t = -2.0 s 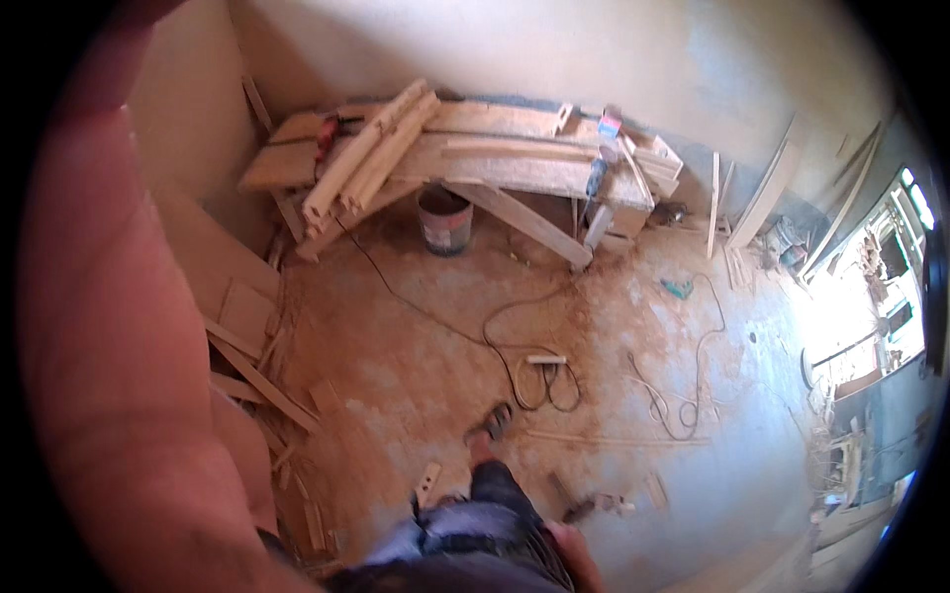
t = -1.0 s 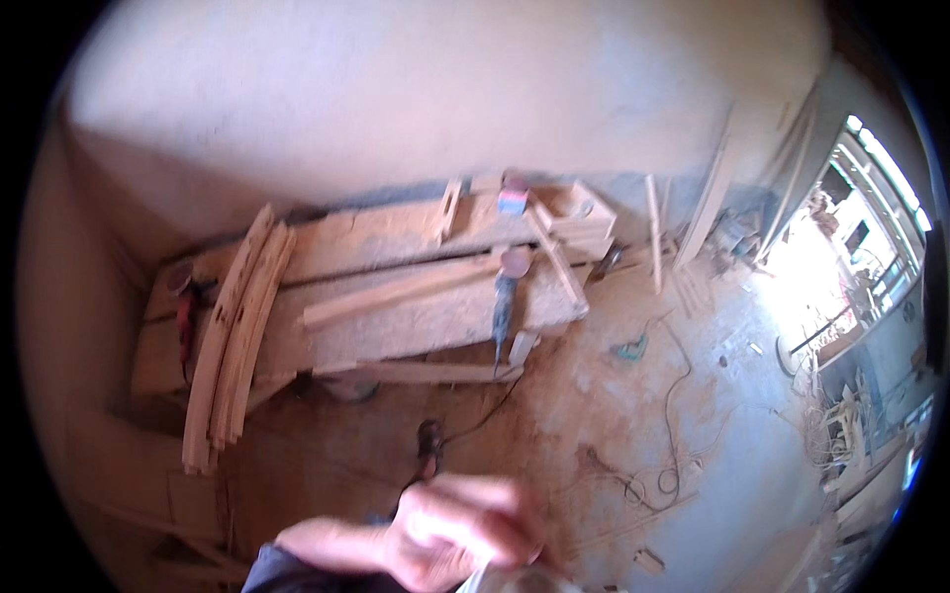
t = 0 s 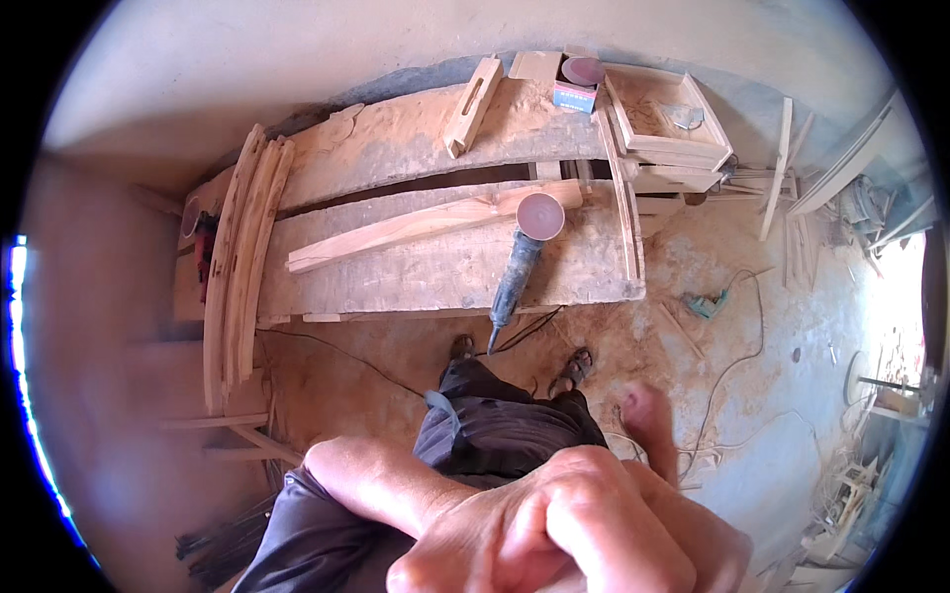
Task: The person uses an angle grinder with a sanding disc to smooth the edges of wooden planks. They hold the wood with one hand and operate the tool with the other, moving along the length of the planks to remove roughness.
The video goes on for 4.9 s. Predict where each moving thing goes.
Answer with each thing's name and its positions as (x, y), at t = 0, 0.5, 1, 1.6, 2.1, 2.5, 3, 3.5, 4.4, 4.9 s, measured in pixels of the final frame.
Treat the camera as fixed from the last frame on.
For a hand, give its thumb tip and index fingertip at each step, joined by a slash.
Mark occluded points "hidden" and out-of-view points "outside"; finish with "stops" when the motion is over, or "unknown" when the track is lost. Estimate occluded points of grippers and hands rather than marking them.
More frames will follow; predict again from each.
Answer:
grey angle grinder with orange sanding disc: (520, 267) (520, 267) (520, 267) (520, 267) (520, 267) (520, 267) (520, 267) (502, 256) (611, 285) (621, 277)
left hand: outside outside outside (121, 325)/(127, 264) (70, 275)/(61, 236) unknown
right hand: (630, 398)/(626, 392) (603, 359)/(599, 351) (559, 331)/(555, 325) (492, 278)/(492, 270) (130, 149)/(136, 99) unknown

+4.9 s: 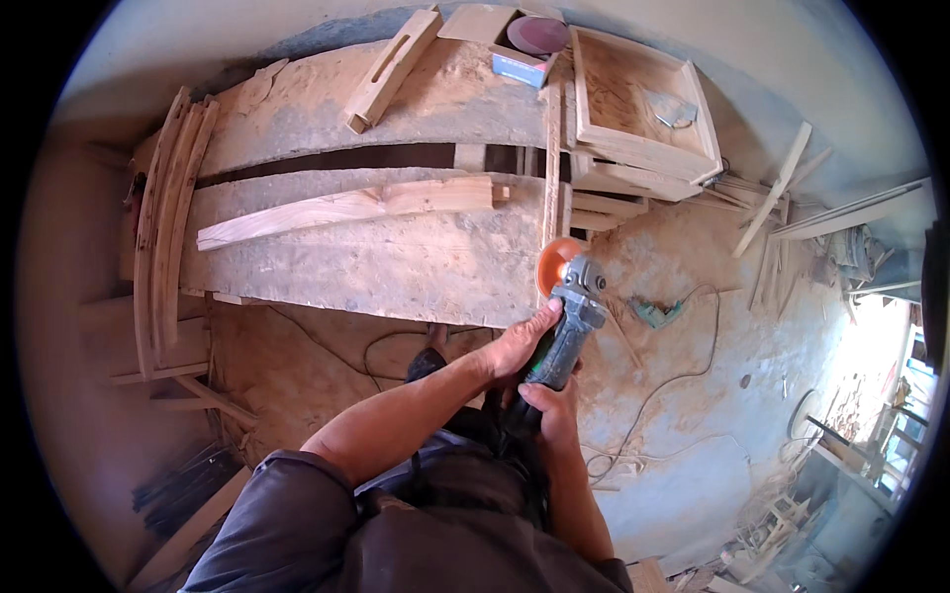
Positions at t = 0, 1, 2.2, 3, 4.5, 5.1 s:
grey angle grinder with orange sanding disc: (561, 338) (570, 355) (570, 322) (571, 314) (586, 320) (580, 352)
curved wooden plank with slots and tenons: (350, 205) (392, 250) (398, 253) (401, 240) (400, 255) (398, 254)
left hand: (553, 297)/(582, 335) (459, 262)/(462, 233) (455, 258)/(468, 232) (456, 269)/(470, 228) (463, 264)/(473, 236) (458, 271)/(475, 239)
right hand: (526, 388)/(523, 370) (538, 376)/(554, 364) (545, 346)/(559, 331) (542, 339)/(559, 324) (560, 339)/(574, 325) (551, 371)/(564, 360)

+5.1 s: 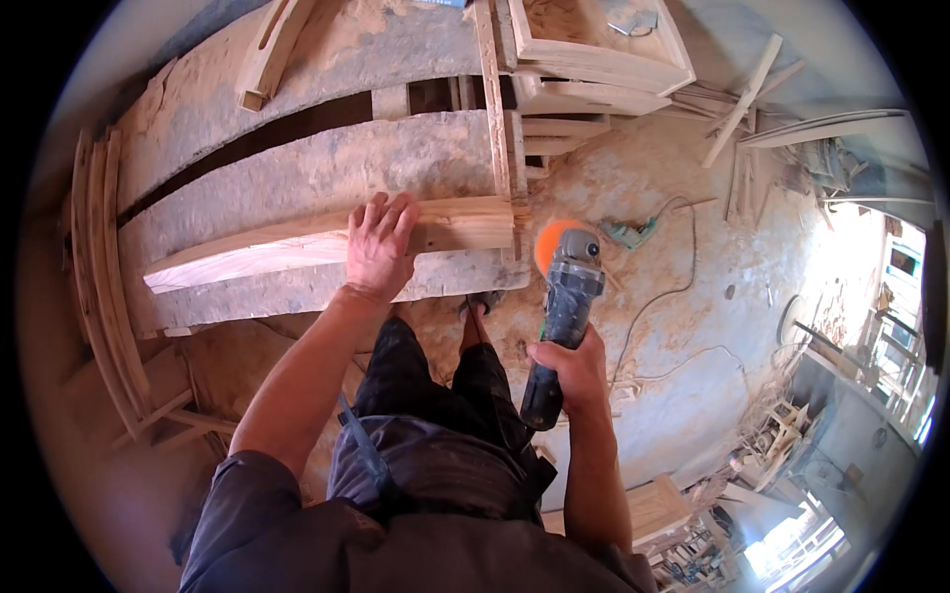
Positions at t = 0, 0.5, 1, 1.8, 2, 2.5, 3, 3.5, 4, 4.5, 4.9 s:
grey angle grinder with orange sanding disc: (564, 319) (561, 344) (550, 291) (548, 309) (553, 298) (546, 298) (559, 318) (552, 260) (561, 250) (557, 237) (558, 235)
curved wooden plank with slots and tenons: (334, 239) (335, 202) (333, 207) (326, 209) (327, 209) (324, 205) (327, 193) stops
left hand: (404, 245)/(415, 205) (411, 223)/(422, 167) (422, 234)/(431, 172) (422, 234)/(431, 177) (424, 232)/(433, 176) (423, 229)/(434, 172) (415, 229)/(433, 163) (408, 212)/(429, 161) stops
right hand: (534, 347)/(547, 328) (534, 373)/(549, 352) (518, 323)/(535, 308) (514, 337)/(529, 318) (518, 323)/(533, 304) (515, 326)/(530, 308) (527, 345)/(544, 321) (522, 300)/(539, 275) (533, 283)/(547, 261) (529, 271)/(544, 248) (532, 264)/(548, 243)

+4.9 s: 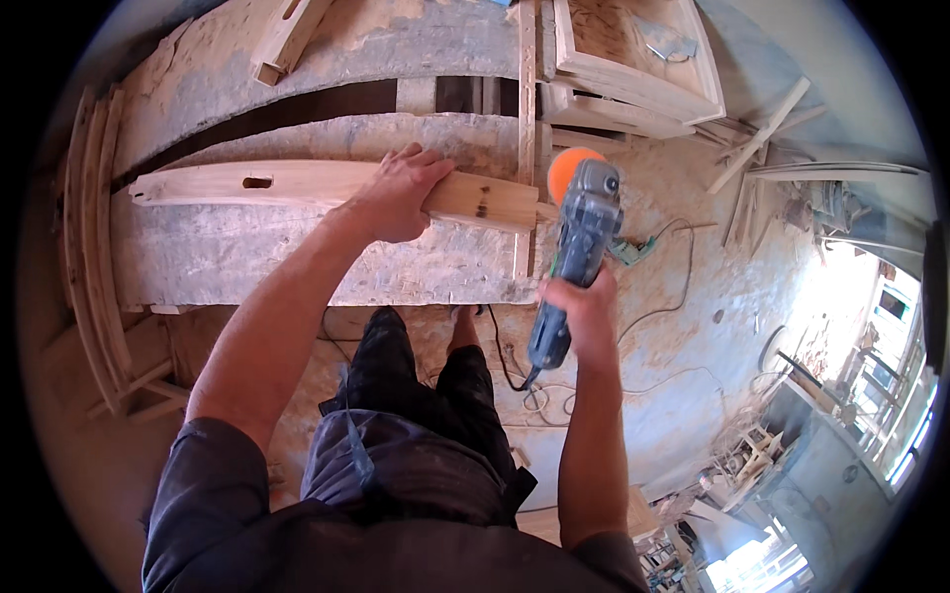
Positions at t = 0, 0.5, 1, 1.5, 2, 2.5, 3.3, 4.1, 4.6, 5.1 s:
grey angle grinder with orange sanding disc: (574, 258) (576, 306) (561, 353) (555, 406) (539, 395) (551, 401) (523, 367) (532, 285) (541, 280) (545, 331)
curved wooden plank with slots and tenons: (338, 184) (339, 205) (331, 194) (366, 189) (336, 234) hidden (299, 245) (297, 241) (300, 239) (302, 261)
left hand: (422, 216)/(449, 167) (422, 225)/(446, 189) (420, 227)/(423, 177) (307, 94)/(298, 78) (313, 141)/(307, 85) unknown
right hand: (547, 285)/(562, 265) (547, 322)/(558, 309) (529, 379)/(542, 367) (525, 412)/(531, 406) (511, 398)/(512, 390) (539, 402)/(524, 395) (482, 394)/(506, 371) (511, 327)/(523, 293) (516, 318)/(530, 289) (515, 361)/(528, 336)

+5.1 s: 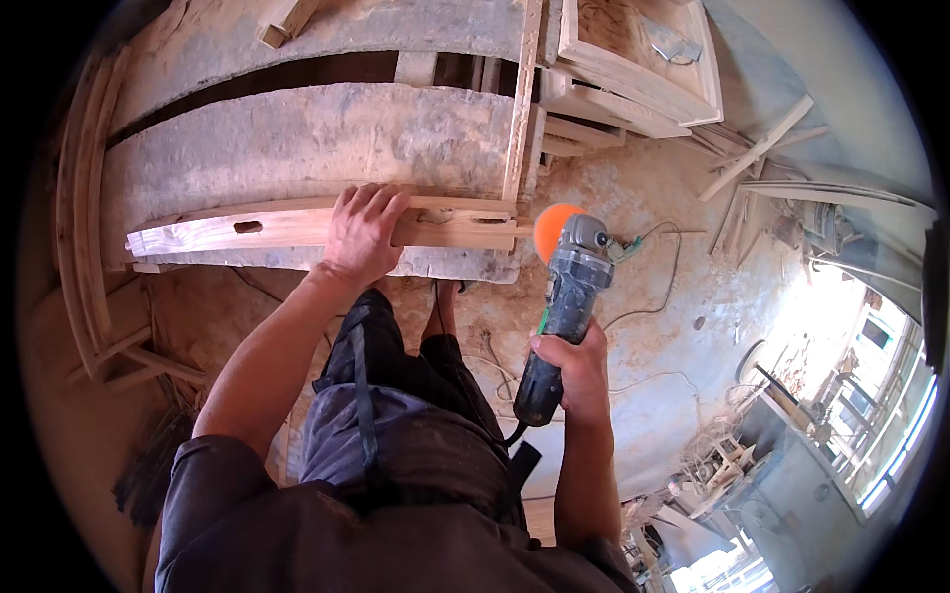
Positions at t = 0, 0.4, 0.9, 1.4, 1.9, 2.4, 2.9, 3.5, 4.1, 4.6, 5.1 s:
grey angle grinder with orange sanding disc: (566, 311) (554, 326) (549, 329) (548, 335) (555, 333) (554, 352) (562, 320) (553, 289) (555, 282) (556, 294) (552, 264)
curved wooden plank with slots and tenons: (327, 224) (325, 227) (325, 228) (324, 226) (325, 227) (325, 222) (328, 179) (324, 182) (322, 180) (326, 170) (323, 161)
left hand: (391, 232)/(406, 197) (393, 240)/(407, 204) (394, 240)/(408, 205) (398, 232)/(405, 209) (391, 242)/(406, 206) (396, 244)/(410, 192) (407, 202)/(427, 150) (412, 215)/(428, 156) (414, 215)/(429, 153) (408, 196)/(437, 140) (402, 184)/(441, 126)
right hand: (536, 338)/(547, 316) (530, 349)/(541, 330) (524, 356)/(536, 335) (521, 363)/(534, 339) (525, 363)/(538, 341) (528, 379)/(539, 359) (530, 353)/(546, 328) (521, 311)/(536, 293) (521, 309)/(536, 287) (527, 320)/(541, 296) (521, 296)/(535, 269)

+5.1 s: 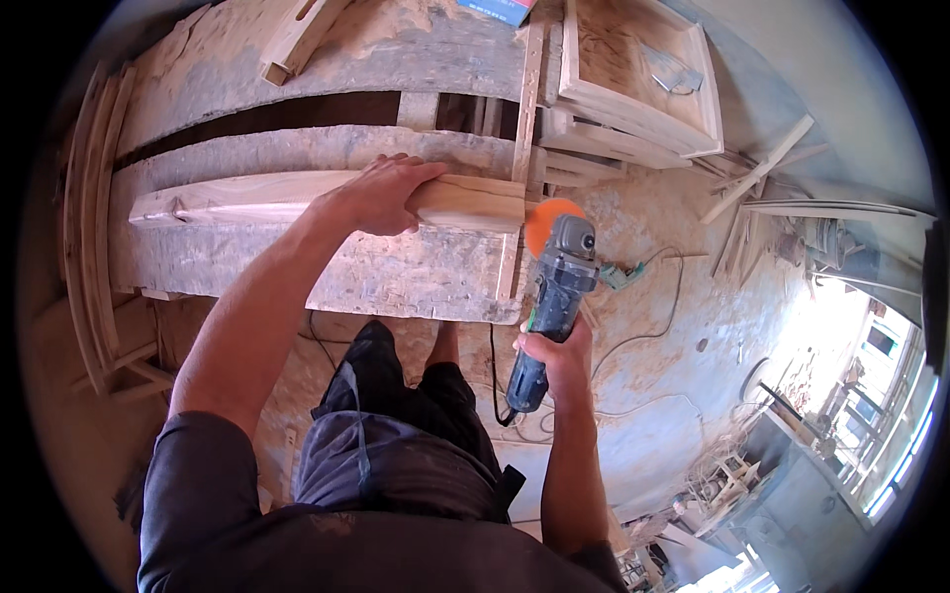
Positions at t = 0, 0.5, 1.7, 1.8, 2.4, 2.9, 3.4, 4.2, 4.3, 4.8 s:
grey angle grinder with orange sanding disc: (554, 304) (563, 302) (586, 288) (593, 283) (524, 264) (474, 302) (338, 395) (436, 416) (447, 436) (485, 415)
curved wooden plank with slots and tenons: (330, 197) (326, 196) (321, 128) (319, 130) (315, 110) stops
curved wooden plank with slots and tenons: (73, 222) (73, 222) (73, 222) (73, 222) (73, 222) (76, 229) (95, 184) (208, 253) (234, 238) (279, 222)
left hand: (408, 225)/(445, 166) (413, 226)/(449, 171) (331, 143)/(345, 106) (324, 145)/(335, 107) (232, 381)/(224, 375) (94, 242)/(74, 243) (96, 212)/(86, 203) (222, 277)/(235, 250) (250, 259)/(268, 221) (311, 240)/(324, 200)
right hand: (524, 336)/(538, 309) (532, 326)/(547, 305) (557, 358)/(553, 349) (559, 353)/(555, 345) (518, 257)/(510, 265) (439, 320)/(434, 304) (338, 400)/(342, 381) (430, 424)/(424, 409) (444, 438)/(446, 422) (462, 421)/(472, 406)

